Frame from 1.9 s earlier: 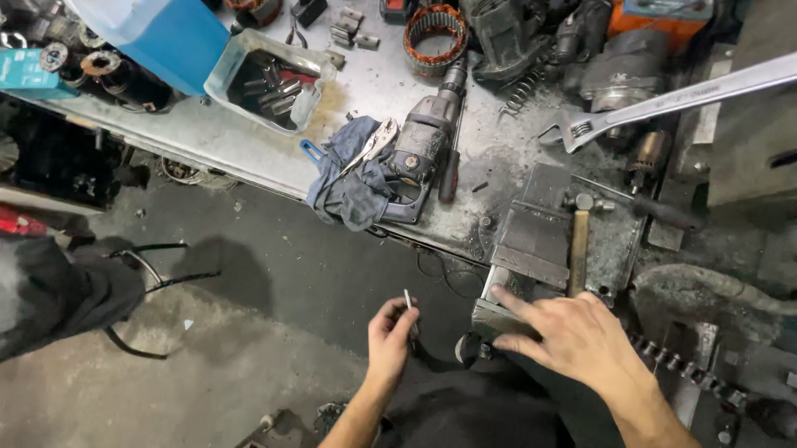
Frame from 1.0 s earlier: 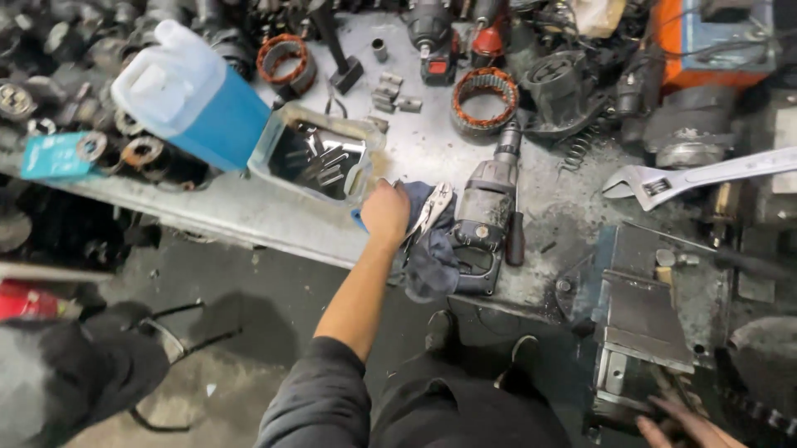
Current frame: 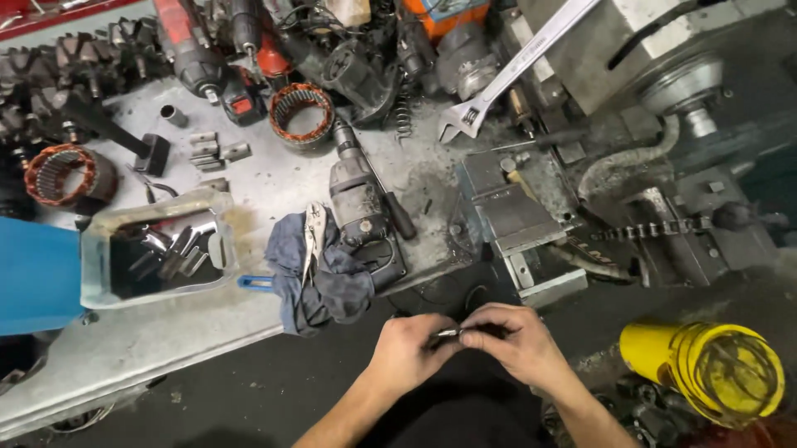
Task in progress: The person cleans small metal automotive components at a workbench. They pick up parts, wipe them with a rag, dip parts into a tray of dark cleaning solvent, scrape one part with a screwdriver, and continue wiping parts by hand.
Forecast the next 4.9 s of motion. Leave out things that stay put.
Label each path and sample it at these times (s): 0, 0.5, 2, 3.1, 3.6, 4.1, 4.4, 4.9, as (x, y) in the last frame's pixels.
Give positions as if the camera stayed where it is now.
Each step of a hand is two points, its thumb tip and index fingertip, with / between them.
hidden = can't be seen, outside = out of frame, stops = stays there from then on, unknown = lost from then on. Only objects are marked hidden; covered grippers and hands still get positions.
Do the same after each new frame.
thin steel threading tap: (443, 333) (421, 326) (400, 335) (407, 331) (413, 335) (406, 336) (402, 336) (406, 341)
small steel screw: (460, 331) hidden (512, 281) (524, 266) stops
left hand: (460, 344)/(455, 327) (436, 328)/(435, 326) (413, 335)/(412, 332) (412, 334)/(409, 335) (420, 340)/(416, 342) (412, 338)/(409, 339) (411, 338)/(408, 340) (416, 343)/(413, 342)
right hand: (466, 338)/(464, 328) (519, 277)/(525, 264) (517, 286)/(537, 264) (526, 295)/(537, 268) (506, 279)/(537, 279) (522, 266)/(546, 282) (531, 286)/(544, 269) (505, 277)/(537, 281)

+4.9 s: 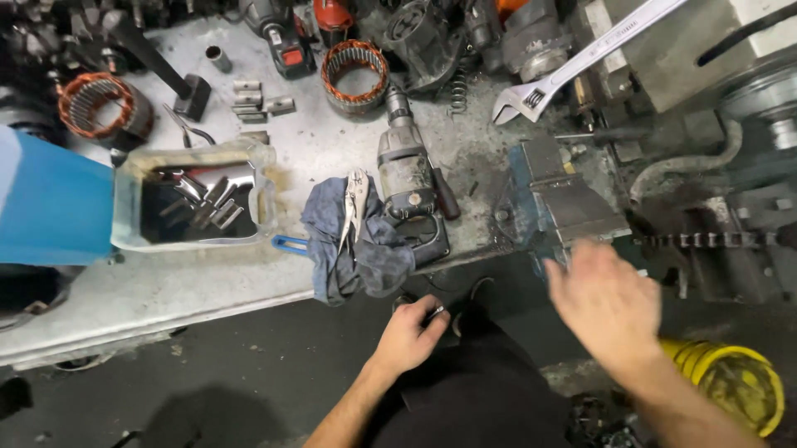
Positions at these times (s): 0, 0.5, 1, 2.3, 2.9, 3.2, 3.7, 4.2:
red and black screwdriver: (438, 178) (441, 159) (509, 169) outside outside outside outside outside
thin steel threading tap: (435, 314) (399, 340) (411, 328) (472, 302) (453, 299) (457, 303) (468, 302) hidden
left hand: (445, 317)/(441, 316) (409, 340)/(409, 340) (422, 326)/(422, 331) (497, 309)/(475, 310) (477, 305)/(457, 308) (480, 310)/(459, 313) (492, 308)/(467, 312) (474, 273)/(467, 292)
right hand: (552, 262)/(585, 270) (451, 212)/(455, 171) (537, 172)/(541, 160) (763, 277)/(711, 277) (724, 216)/(702, 246) (763, 179)/(694, 201) (693, 225)/(647, 255) (724, 236)/(686, 239)

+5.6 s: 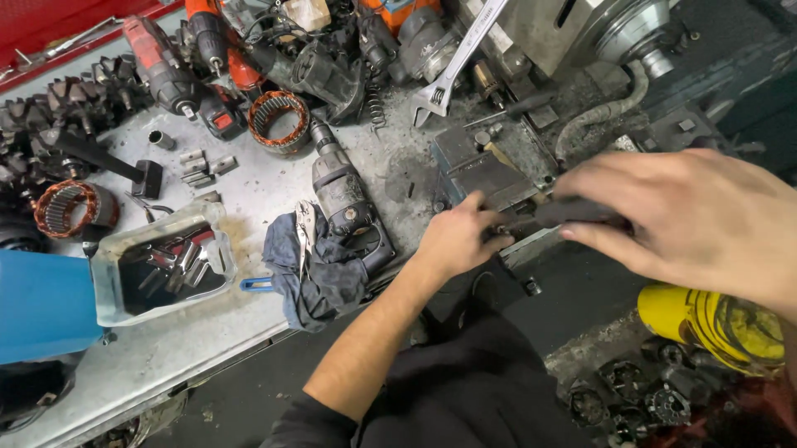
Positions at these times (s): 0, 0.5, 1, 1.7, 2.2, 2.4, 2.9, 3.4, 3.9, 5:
red and black screwdriver: (563, 214) (592, 193) (606, 183) (402, 156) (372, 186) stops
steel vise handle: (532, 287) (532, 287) (532, 287) (532, 287) (532, 287) (532, 287) (532, 287) (532, 287) (532, 287) (531, 340)
left hand: (509, 245)/(507, 219) (497, 250)/(488, 241) (497, 263)/(486, 249) (431, 236)/(421, 223) (443, 188)/(434, 180) (477, 238)/(470, 228) (494, 280)/(498, 270) (479, 271)/(487, 273) (450, 255)/(468, 262) (473, 279)/(484, 280)

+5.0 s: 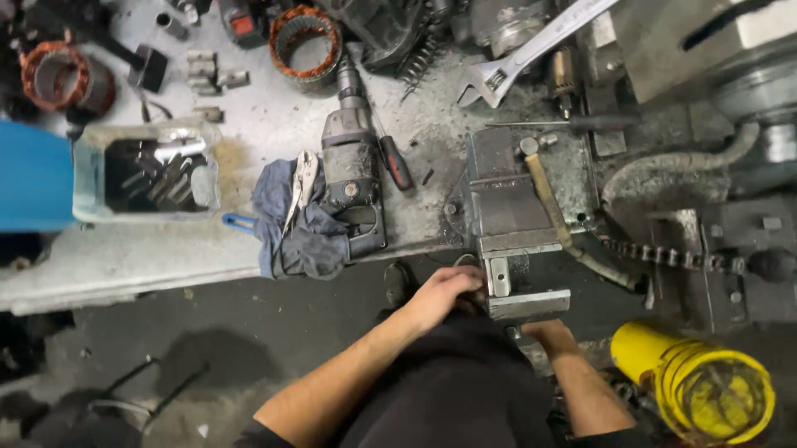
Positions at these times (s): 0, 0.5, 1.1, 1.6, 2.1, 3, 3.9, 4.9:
curved metal plate with hole: (499, 276) (499, 276) (502, 278) (514, 283) (507, 270) (513, 264) (441, 271) (285, 207)
steel vise handle: (517, 333) (519, 335) (547, 345) (607, 335) (500, 305) (531, 321) (524, 320) (524, 320)
left hand: (477, 282)/(489, 285) (492, 276)/(507, 274) (496, 285)/(494, 289) (522, 278)/(523, 285) (512, 263)/(513, 268) (511, 258)/(513, 263) (431, 262)/(472, 263) (276, 193)/(318, 200)
right hand: (527, 320)/(520, 300) (534, 329)/(530, 316) (584, 365)/(587, 356) outside/(504, 437) (497, 367)/(490, 361) (544, 369)/(527, 360) (560, 348)/(550, 349) (453, 355)/(459, 337)

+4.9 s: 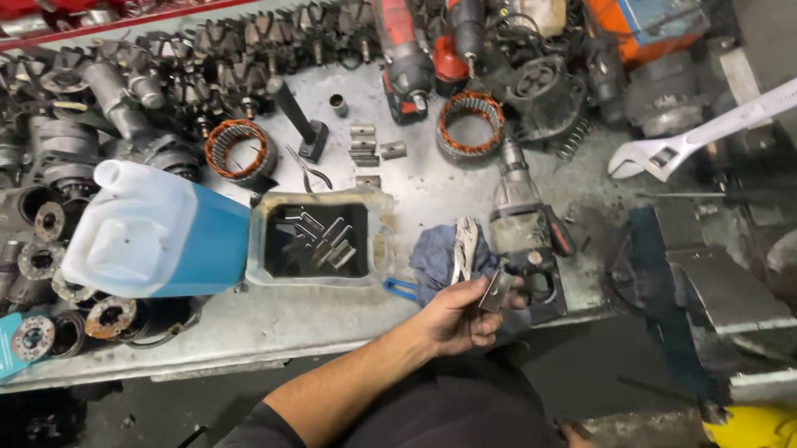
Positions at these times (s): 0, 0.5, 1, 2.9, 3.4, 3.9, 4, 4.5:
curved metal plate with hole: (498, 291) (452, 240) (356, 140) stops
curved metal plate with hole: hidden (337, 250) (337, 250) (337, 250) (344, 243) (342, 237) (342, 236) (339, 230)
left hand: (480, 275)/(517, 282) (453, 244)/(456, 240) (362, 149)/(353, 138) (333, 251)/(326, 246) (339, 257)/(333, 254) (336, 249)/(335, 249) (337, 252)/(332, 251) (333, 243)/(326, 235)

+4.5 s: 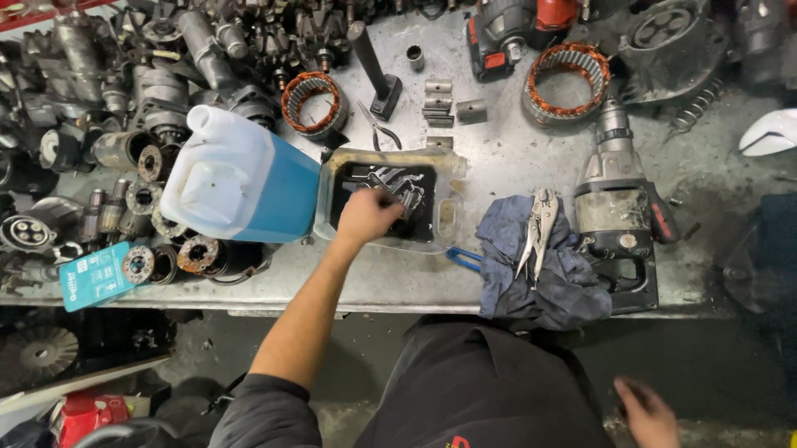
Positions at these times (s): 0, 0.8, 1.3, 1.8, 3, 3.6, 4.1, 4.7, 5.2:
curved metal plate with hole: (406, 199) (448, 210) (519, 239) (509, 277) hidden hidden hidden hidden hidden
blue-grey rag: (538, 265) (529, 279) (540, 284) (540, 271) (546, 273) (538, 264) (494, 216) (550, 203) (547, 214)
left hand: (399, 212)/(392, 203) (432, 213)/(438, 216) (498, 242)/(506, 240) (532, 287)/(527, 281) (552, 320)/(537, 264) (520, 283)/(507, 272) unknown
right hand: (618, 381)/(624, 385) (565, 346)/(563, 336) (565, 274)/(564, 260) (560, 272)/(563, 260) (566, 284)/(558, 274) (533, 300)/(540, 296) (541, 238)/(553, 216) (550, 221)/(555, 206) (550, 230)/(560, 205)

